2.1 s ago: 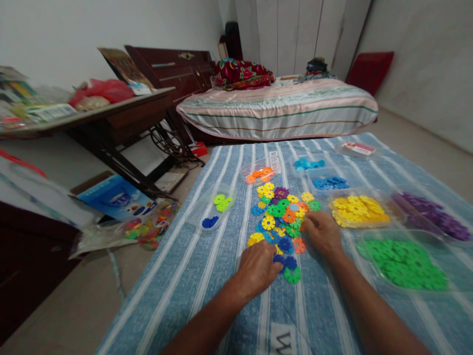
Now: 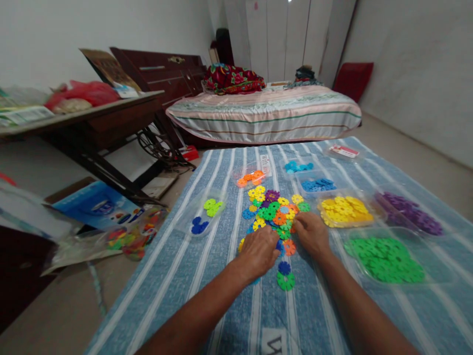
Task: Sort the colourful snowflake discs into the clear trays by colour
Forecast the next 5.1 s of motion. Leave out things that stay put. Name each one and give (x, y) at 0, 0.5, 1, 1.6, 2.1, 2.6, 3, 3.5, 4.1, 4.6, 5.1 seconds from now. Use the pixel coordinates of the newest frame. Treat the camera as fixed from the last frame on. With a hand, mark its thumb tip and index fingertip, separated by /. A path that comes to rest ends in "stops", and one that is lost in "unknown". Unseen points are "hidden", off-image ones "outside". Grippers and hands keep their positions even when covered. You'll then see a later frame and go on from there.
dark blue snowflake disc: (279, 246) (281, 258) (256, 242) (228, 222) (202, 228) hidden hidden hidden hidden hidden hidden
dark blue snowflake disc: (285, 268) (285, 268) (288, 267) (227, 225) (202, 229) hidden hidden hidden hidden hidden hidden
light blue snowflake disc: (244, 269) (244, 269) (244, 269) (244, 269) (244, 269) (244, 269) (245, 271) (253, 274) (258, 276) hidden hidden
left hand: (277, 253)/(276, 248) (279, 261)/(280, 261) (287, 272)/(283, 270) (228, 228)/(227, 229) (196, 225)/(199, 226) (238, 267)/(238, 271) (242, 277)/(243, 272) (253, 285)/(256, 280) (255, 283)/(254, 280) (285, 164)/(282, 169) (251, 221)/(250, 223)

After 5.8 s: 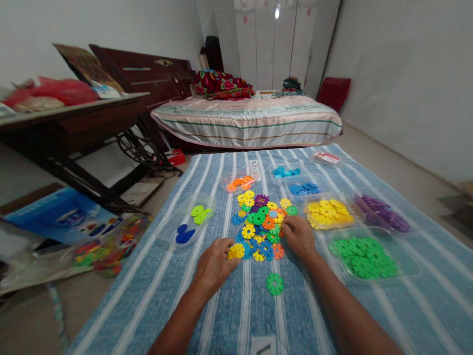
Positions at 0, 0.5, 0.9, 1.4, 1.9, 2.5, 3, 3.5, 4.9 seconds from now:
yellow snowflake disc: (236, 251) (237, 252) (237, 248) (383, 246) stops
left hand: (236, 260)/(236, 247) (235, 257)/(232, 259) (248, 244)/(245, 247) (259, 228)/(258, 229) (242, 253)/(239, 247) (253, 250)/(252, 249) (306, 202)/(300, 197) unknown
right hand: (284, 225)/(281, 228) (283, 223)/(280, 226) (283, 223)/(279, 225) (283, 223)/(280, 226) (282, 221)/(279, 223) (283, 228)/(280, 231) (281, 227)/(278, 229) (288, 234)/(287, 237) (393, 247)/(388, 253)

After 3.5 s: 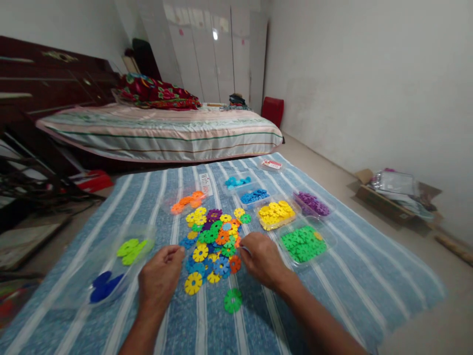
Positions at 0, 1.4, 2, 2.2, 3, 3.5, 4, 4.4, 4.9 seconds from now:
right hand: (244, 248)/(244, 252) (325, 233)/(324, 239) (293, 214)/(295, 212) (291, 232)/(292, 232) (282, 237)/(278, 223) (274, 235)/(270, 228) (277, 237)/(273, 222) (260, 256)/(255, 249) (243, 269)/(236, 269)

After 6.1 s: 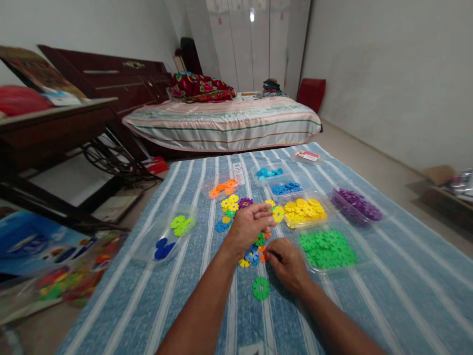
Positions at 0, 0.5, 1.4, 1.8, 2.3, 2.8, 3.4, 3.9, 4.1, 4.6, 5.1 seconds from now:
blue snowflake disc: (253, 256) (253, 256) (253, 256) (253, 256) (253, 256) (253, 256) (252, 254) (256, 226) hidden hidden hidden
left hand: (270, 222)/(269, 212) (229, 250)/(231, 249) (235, 262)/(238, 248) (237, 263)/(236, 260) (248, 229)/(241, 234) (257, 212)/(256, 214) (249, 261)/(248, 259) (257, 224)/(251, 225) (265, 196)/(260, 193) (229, 279)/(231, 270) (229, 281)/(224, 282)

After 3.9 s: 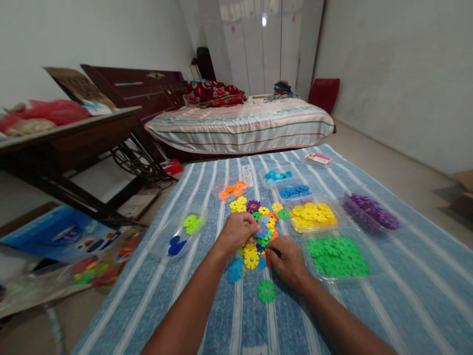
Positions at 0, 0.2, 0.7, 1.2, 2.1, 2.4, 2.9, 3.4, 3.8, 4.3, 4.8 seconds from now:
light blue snowflake disc: (234, 275) (234, 275) (234, 275) (234, 275) (234, 275) (234, 275) (234, 275) (238, 277) (237, 280) (235, 271) (234, 262)
left hand: (264, 225)/(257, 227) (272, 198)/(267, 195) (235, 277)/(237, 268) (235, 280)/(231, 280) (259, 170)/(254, 175) (246, 210)/(244, 213) (236, 260)/(236, 261) (241, 281)/(238, 279) (239, 279)/(239, 273) (240, 267)/(240, 266) (236, 269)/(233, 266)

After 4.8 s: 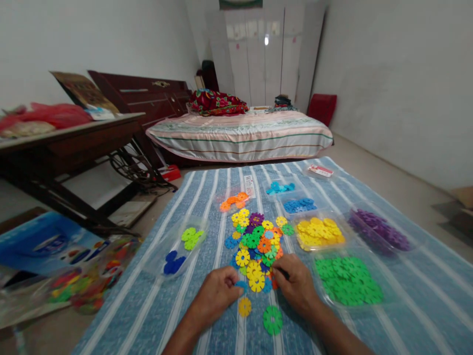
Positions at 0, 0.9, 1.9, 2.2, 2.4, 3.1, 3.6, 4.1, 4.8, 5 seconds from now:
light blue snowflake disc: (267, 284) (267, 284) (267, 284) (267, 285) (266, 287) (256, 261) hidden hidden hidden hidden
left hand: (241, 291)/(237, 288) (268, 211)/(265, 213) (257, 289)/(260, 284) (264, 294)/(265, 285) (262, 294)/(265, 288) (254, 259)/(251, 262) (268, 190)/(266, 190) (249, 251)/(247, 259) (251, 289)/(249, 281) (249, 288)/(248, 284)

